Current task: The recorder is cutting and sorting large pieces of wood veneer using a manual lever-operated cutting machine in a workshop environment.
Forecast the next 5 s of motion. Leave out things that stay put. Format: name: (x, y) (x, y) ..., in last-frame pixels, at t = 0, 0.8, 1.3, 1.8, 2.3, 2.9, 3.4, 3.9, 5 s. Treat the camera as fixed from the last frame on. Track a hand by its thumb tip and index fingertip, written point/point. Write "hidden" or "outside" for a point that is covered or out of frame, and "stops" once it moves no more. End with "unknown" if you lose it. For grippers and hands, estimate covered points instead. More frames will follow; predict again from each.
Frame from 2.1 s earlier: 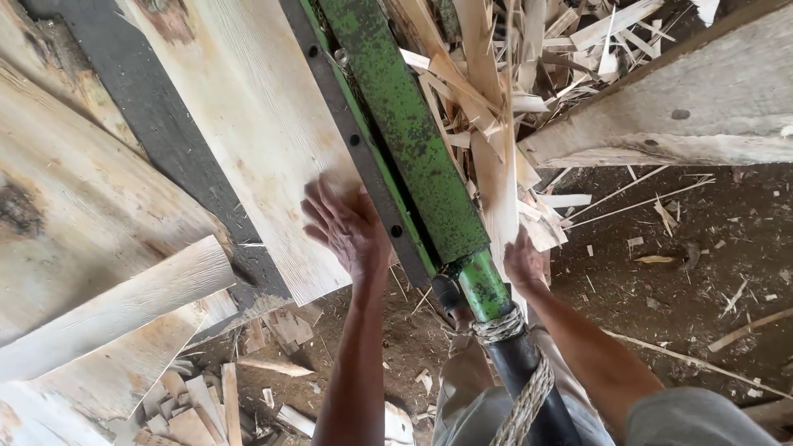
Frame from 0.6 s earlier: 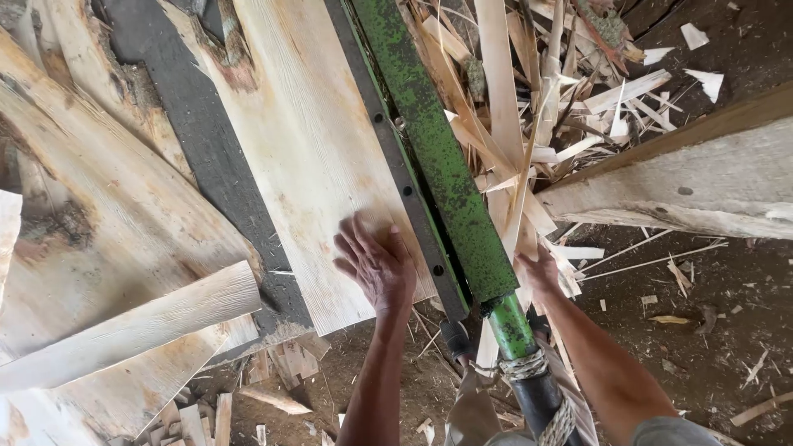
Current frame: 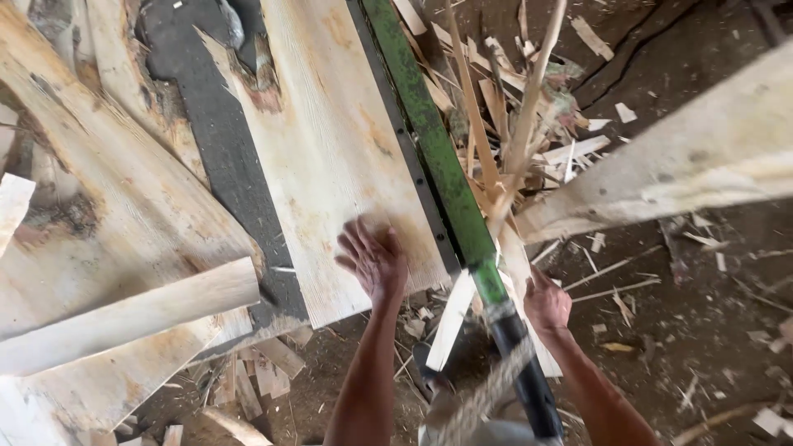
green cutter lever with black handle: (449, 173) (449, 173) (449, 173) (449, 173) (449, 173) (449, 173) (449, 173) (410, 147) (411, 157)
wide veneer sheet with ragged hole: (335, 142) (320, 180) (320, 180) (320, 180) (320, 180) (320, 180) (290, 163) (299, 149) (339, 202)
long narrow veneer strip: (502, 223) (510, 199) (512, 185) (508, 179) (526, 139) (125, 237) stops
left hand: (390, 227)/(356, 216) (474, 340)/(452, 308) (487, 329)/(487, 313) (500, 314)/(500, 308) (482, 324)/(477, 306) (408, 331)/(397, 312) (345, 302)/(338, 300) (322, 283)/(332, 276) (377, 359)/(373, 358)
right hand: (527, 281)/(531, 263) (541, 260)/(545, 233) (558, 263)/(559, 237) (539, 254)/(540, 232) (558, 217)/(555, 193) (194, 256)/(206, 239) (550, 248)/(542, 239) (511, 331)/(513, 295) (497, 367)/(496, 311)

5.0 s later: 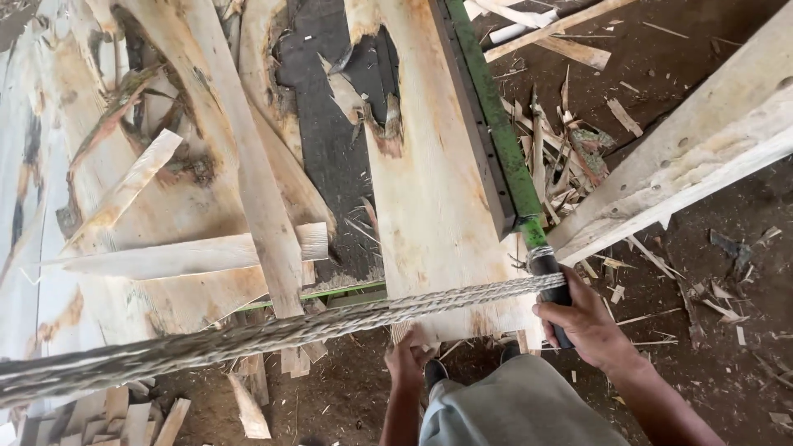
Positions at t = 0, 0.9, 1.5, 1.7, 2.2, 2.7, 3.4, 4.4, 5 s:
wide veneer sheet with ragged hole: (430, 167) (436, 159) (426, 162) (438, 163) (438, 162) (455, 163) (445, 166) (464, 166) (450, 172)
left hand: (411, 330)/(405, 332) (416, 299)/(405, 312) (403, 289)/(401, 294) (401, 290)/(399, 294) (395, 291)/(396, 307) (408, 303)/(403, 319) (409, 287)/(406, 305) (410, 291)/(409, 303) (412, 291)/(410, 298)
right hand: (535, 307)/(538, 272) (566, 292)/(545, 279) (564, 291)/(541, 284) (544, 284)/(523, 289) (523, 300)/(524, 296) (536, 320)/(528, 318) (529, 302)/(528, 295) (538, 299)/(540, 290) (539, 305)/(537, 293)

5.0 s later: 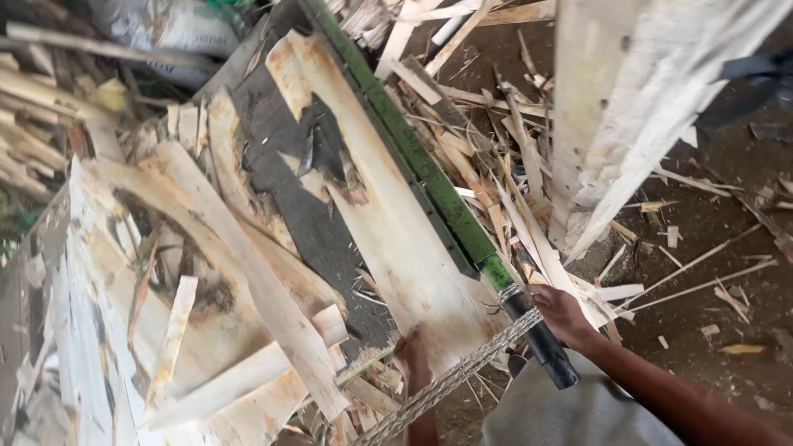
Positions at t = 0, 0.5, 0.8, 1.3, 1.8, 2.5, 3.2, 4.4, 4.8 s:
green cutter lever with black handle: (415, 167) (415, 167) (429, 165) (438, 174) (436, 181) (429, 183) (420, 167) (413, 163) (427, 183)
wide veneer sheet with ragged hole: (387, 217) (381, 213) (393, 208) (405, 206) (402, 202) (381, 168) (358, 170) (357, 172) (385, 167)
left hand: (416, 324)/(418, 331) (411, 319)/(418, 329) (412, 319)/(414, 327) (417, 327)/(419, 334) (417, 323)/(419, 335) (391, 269)/(392, 278) (396, 266)/(381, 271) (394, 273)/(381, 276) (402, 256)/(384, 255)
right hand: (534, 300)/(530, 286) (528, 297)/(524, 288) (529, 298)/(522, 286) (549, 333)/(570, 296) (532, 358)/(557, 294) (537, 348)/(550, 293) (521, 351)/(520, 282) (519, 357)/(515, 279) (517, 324)/(524, 266)

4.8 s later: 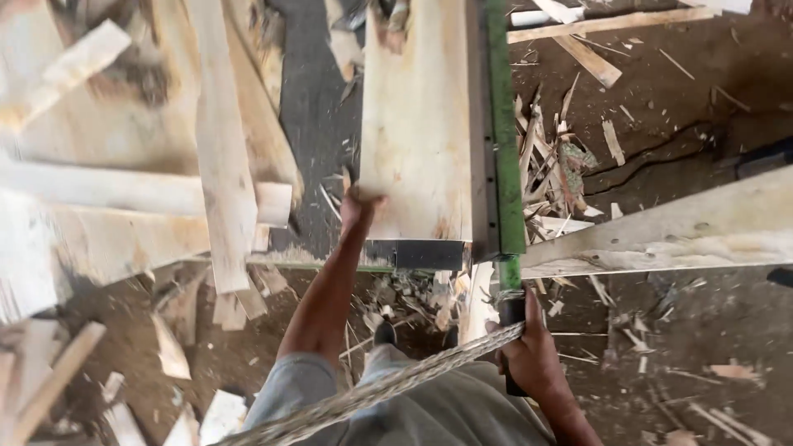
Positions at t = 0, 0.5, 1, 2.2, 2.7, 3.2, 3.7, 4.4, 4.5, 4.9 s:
green cutter lever with black handle: (503, 149) (410, 155) (401, 156) (431, 184) (444, 167) (458, 148) stops
wide veneer sheet with ragged hole: (421, 99) (420, 121) (413, 121) (397, 120) (391, 114) (390, 115) (385, 102) (370, 144) (368, 145) (412, 171)
left hand: (385, 198)/(365, 187) (394, 197)/(369, 188) (392, 192)/(363, 184) (413, 241)/(381, 211) (435, 259)/(418, 209) (421, 248)/(395, 215) (388, 223)/(378, 205) (353, 236)/(352, 201) (351, 239)/(353, 208) (378, 284)/(378, 264)
right hand: (486, 326)/(519, 277) (497, 317)/(515, 280) (482, 318)/(493, 304) (483, 325)/(493, 298) (494, 333)/(483, 313) (431, 296)/(436, 284) (410, 252)/(414, 264) (387, 348)/(388, 320) (417, 336)/(416, 316) (519, 329)/(509, 321)

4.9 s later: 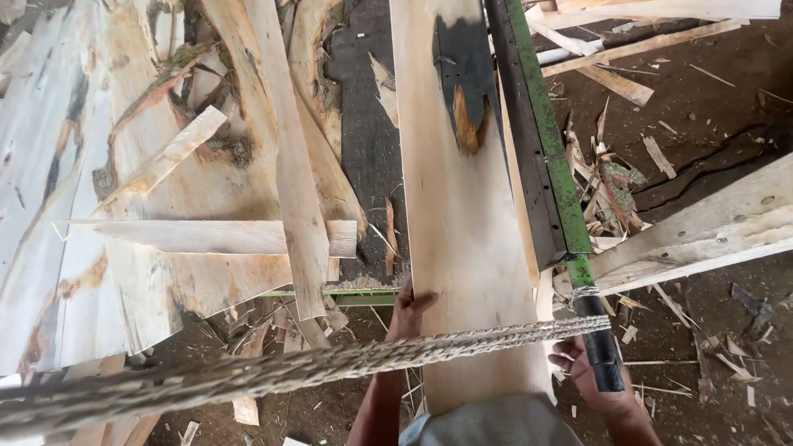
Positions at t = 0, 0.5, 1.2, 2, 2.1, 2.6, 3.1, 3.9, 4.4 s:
green cutter lever with black handle: (548, 149) (555, 146) (546, 139) (521, 143) (522, 142) (532, 140) (535, 136) (523, 145) (517, 149)
wide veneer sheet with ragged hole: (461, 192) (479, 205) (505, 203) (505, 183) stops
left hand: (433, 298)/(431, 280) (441, 333)/(427, 299) (469, 322)/(455, 301) (488, 279)/(478, 261) (487, 281)/(478, 262) (489, 274)/(479, 259) (492, 268)/(481, 252) (499, 264)/(487, 248) (496, 258)/(485, 242)
right hand: (576, 337)/(563, 331) (587, 356)/(582, 337) (579, 349)/(582, 322) (561, 350)/(564, 325) (563, 348)/(567, 325) (558, 347)/(564, 327) (564, 344)/(566, 329) (561, 342)/(568, 326) (557, 339)/(569, 326)

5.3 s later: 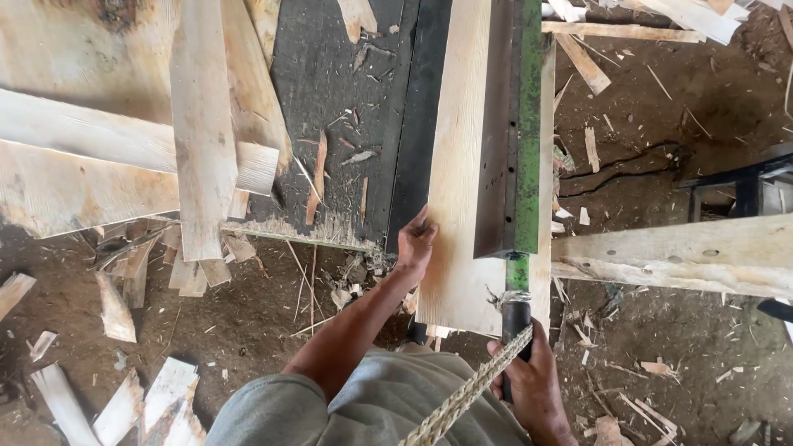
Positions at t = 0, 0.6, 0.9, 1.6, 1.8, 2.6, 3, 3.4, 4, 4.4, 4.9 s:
green cutter lever with black handle: (524, 149) (526, 152) (516, 155) (517, 163) (516, 165) (513, 172) (512, 184) (508, 179) (514, 182) (505, 184) (508, 187)
left hand: (437, 228)/(426, 207) (439, 221)/(430, 201) (441, 220)/(432, 201) (445, 196)/(439, 176) (452, 188)/(444, 168) (455, 191)/(441, 153) (453, 189)/(445, 151) (455, 203)/(448, 158) (445, 197)/(446, 154) (447, 200)/(447, 159) (440, 198)/(439, 153)
right hand: (491, 343)/(505, 319) (496, 341)/(514, 319) (485, 333)/(500, 313) (487, 341)/(502, 326) (482, 344)/(497, 324) (485, 343)/(500, 323) (488, 337)/(497, 319) (478, 332)/(498, 318) (480, 343)/(501, 326) (467, 336)/(492, 319) (474, 330)/(500, 310)

